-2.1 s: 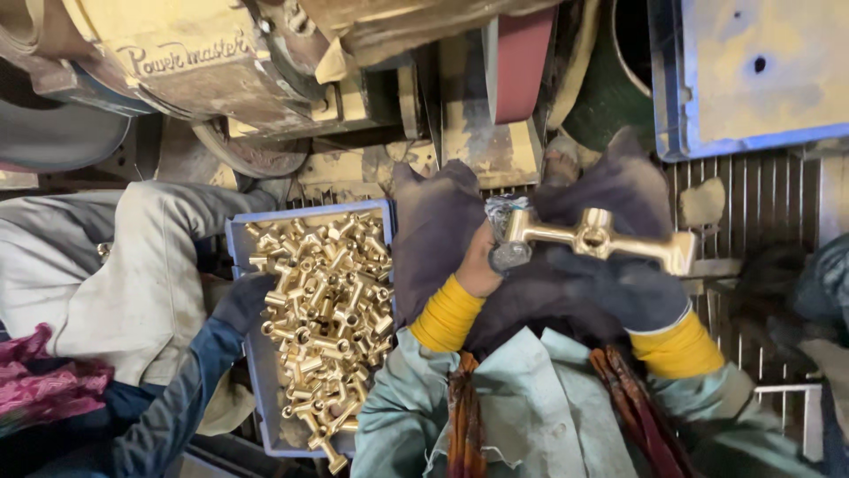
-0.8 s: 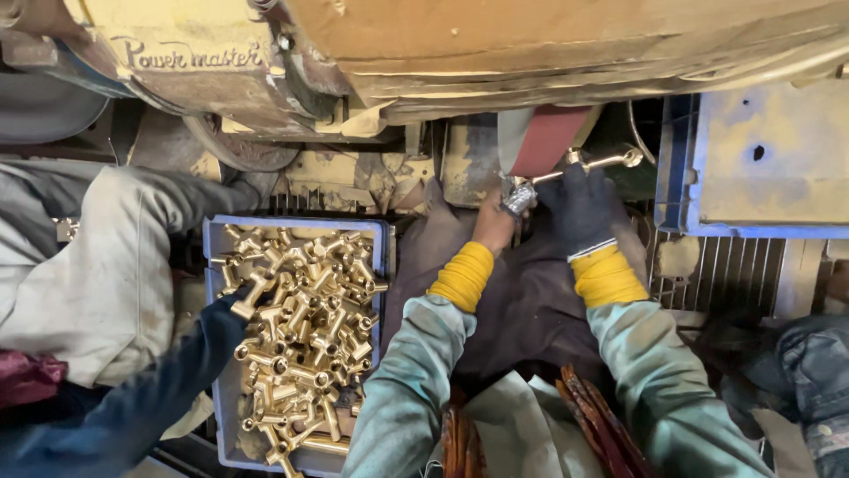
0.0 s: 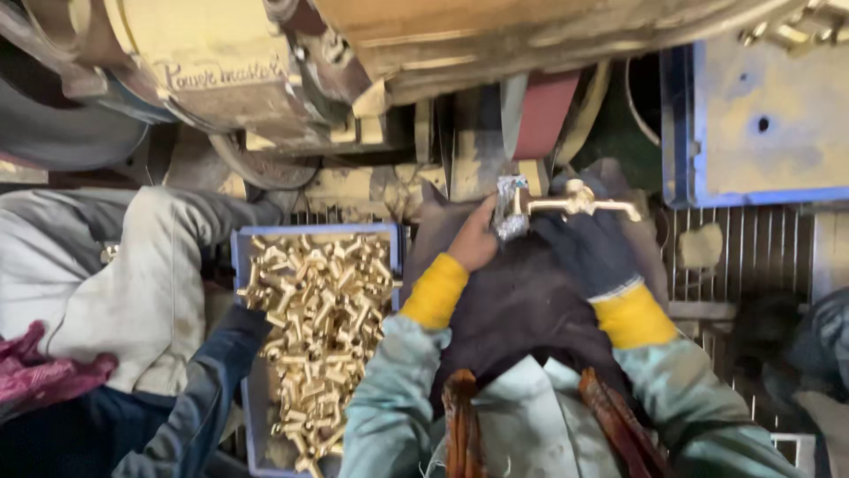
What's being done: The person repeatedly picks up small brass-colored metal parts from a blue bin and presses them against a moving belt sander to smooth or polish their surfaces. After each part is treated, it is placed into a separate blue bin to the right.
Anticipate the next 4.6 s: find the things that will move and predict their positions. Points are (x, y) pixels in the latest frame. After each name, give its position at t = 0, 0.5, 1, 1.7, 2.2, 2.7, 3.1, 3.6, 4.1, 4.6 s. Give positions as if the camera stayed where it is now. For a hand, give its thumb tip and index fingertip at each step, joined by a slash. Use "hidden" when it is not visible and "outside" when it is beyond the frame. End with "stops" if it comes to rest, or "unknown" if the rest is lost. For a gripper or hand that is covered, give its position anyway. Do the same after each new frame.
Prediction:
brass faucet body with T-shaped ends: (578, 203) (614, 249) (581, 183) (581, 151) (578, 173) (590, 261) (559, 264) (320, 317) hidden hidden
left hand: (513, 224)/(520, 188) (532, 274)/(537, 249) (524, 209)/(526, 177) (535, 190)/(541, 187) (530, 181)/(532, 181) (511, 270)/(521, 226) (507, 269)/(516, 260) (316, 356)/(324, 347) (341, 371)/(362, 364) (434, 239)/(438, 222)
right hand: (575, 212)/(575, 181) (650, 229)/(630, 236) (582, 187)/(570, 182) (563, 153)/(573, 143) (542, 182)/(558, 175) (560, 265)/(569, 234) (543, 284)/(539, 251) (549, 270)/(543, 255) (554, 267)/(549, 252) (653, 190)/(662, 166)

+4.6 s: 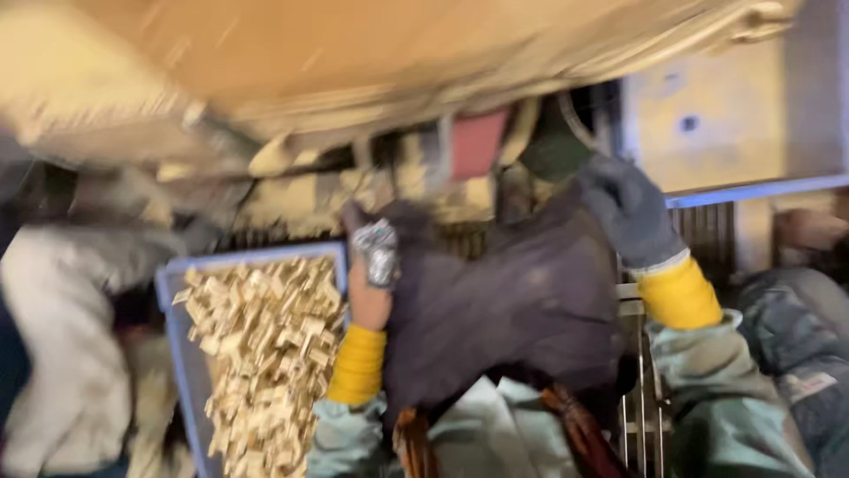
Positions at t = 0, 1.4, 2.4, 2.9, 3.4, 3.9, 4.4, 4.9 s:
brass faucet body with T-shaped ends: hidden (554, 241) (479, 214) (477, 235) (471, 213) (475, 227) (491, 279) (478, 230)
left hand: (383, 258)/(385, 238) (468, 236)/(467, 206) (462, 191)/(471, 181) (458, 205)/(462, 189) (450, 199)/(459, 186) (455, 205)/(455, 188) (482, 258)/(474, 229) (466, 201)/(464, 180)
right hand: (594, 195)/(600, 171) (532, 258)/(544, 218) (464, 225)/(463, 209) (462, 250)/(468, 212) (458, 223)/(454, 205) (458, 245)/(468, 203) (483, 314)/(476, 260) (459, 247)/(464, 203)

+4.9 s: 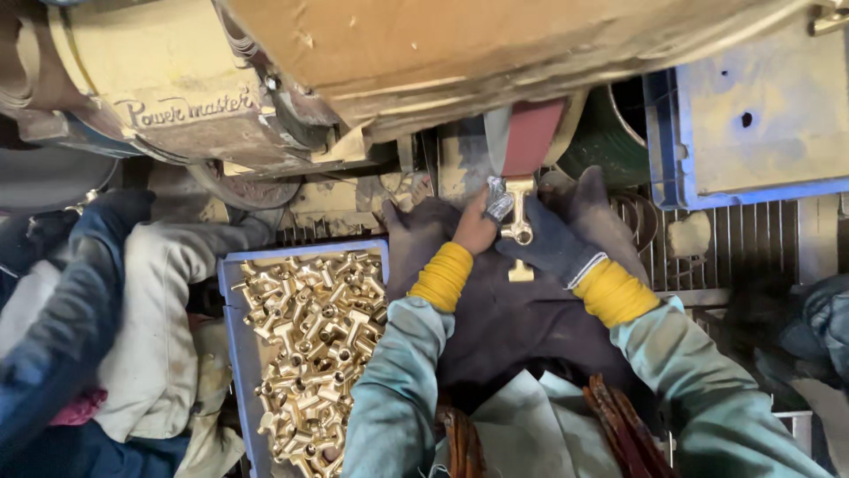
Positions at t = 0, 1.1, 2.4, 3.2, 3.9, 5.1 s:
brass faucet body with T-shaped ends: (519, 230) (511, 210) (536, 287) (522, 220) (521, 238) (536, 296)
left hand: (507, 201)/(505, 181) (495, 206)/(500, 190) (515, 290)/(522, 255) (503, 199)/(511, 186) (504, 214)/(503, 191) (528, 265)/(524, 239)
right hand: (500, 246)/(505, 202) (497, 222)/(494, 216) (537, 301)/(535, 252) (512, 232)/(510, 213) (509, 260)/(508, 217) (543, 331)/(531, 272)

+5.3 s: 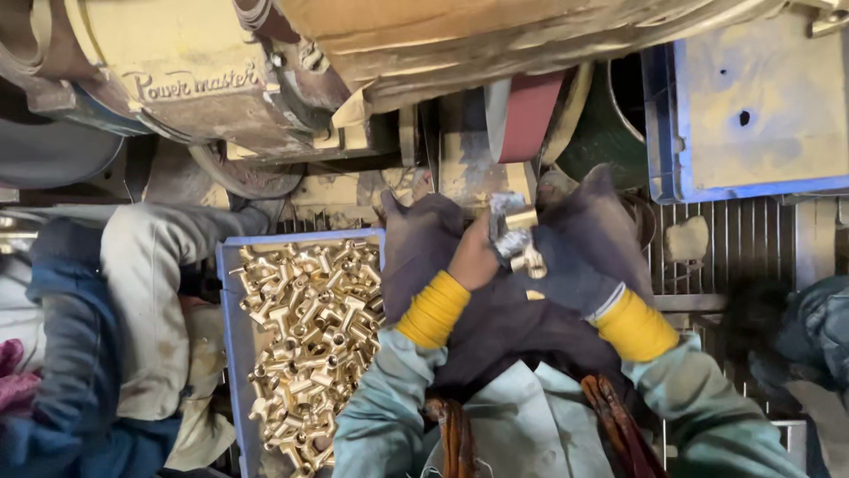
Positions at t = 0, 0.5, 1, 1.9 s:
brass faucet body with T-shaped ends: (527, 256) (516, 221) (517, 230) (513, 222)
left hand: (515, 237)/(512, 208) (498, 198)/(506, 186) (505, 200)/(507, 187) (502, 191)/(503, 174)
right hand: (517, 285)/(517, 238) (500, 233)/(499, 214) (500, 240)/(503, 213) (497, 235)/(504, 201)

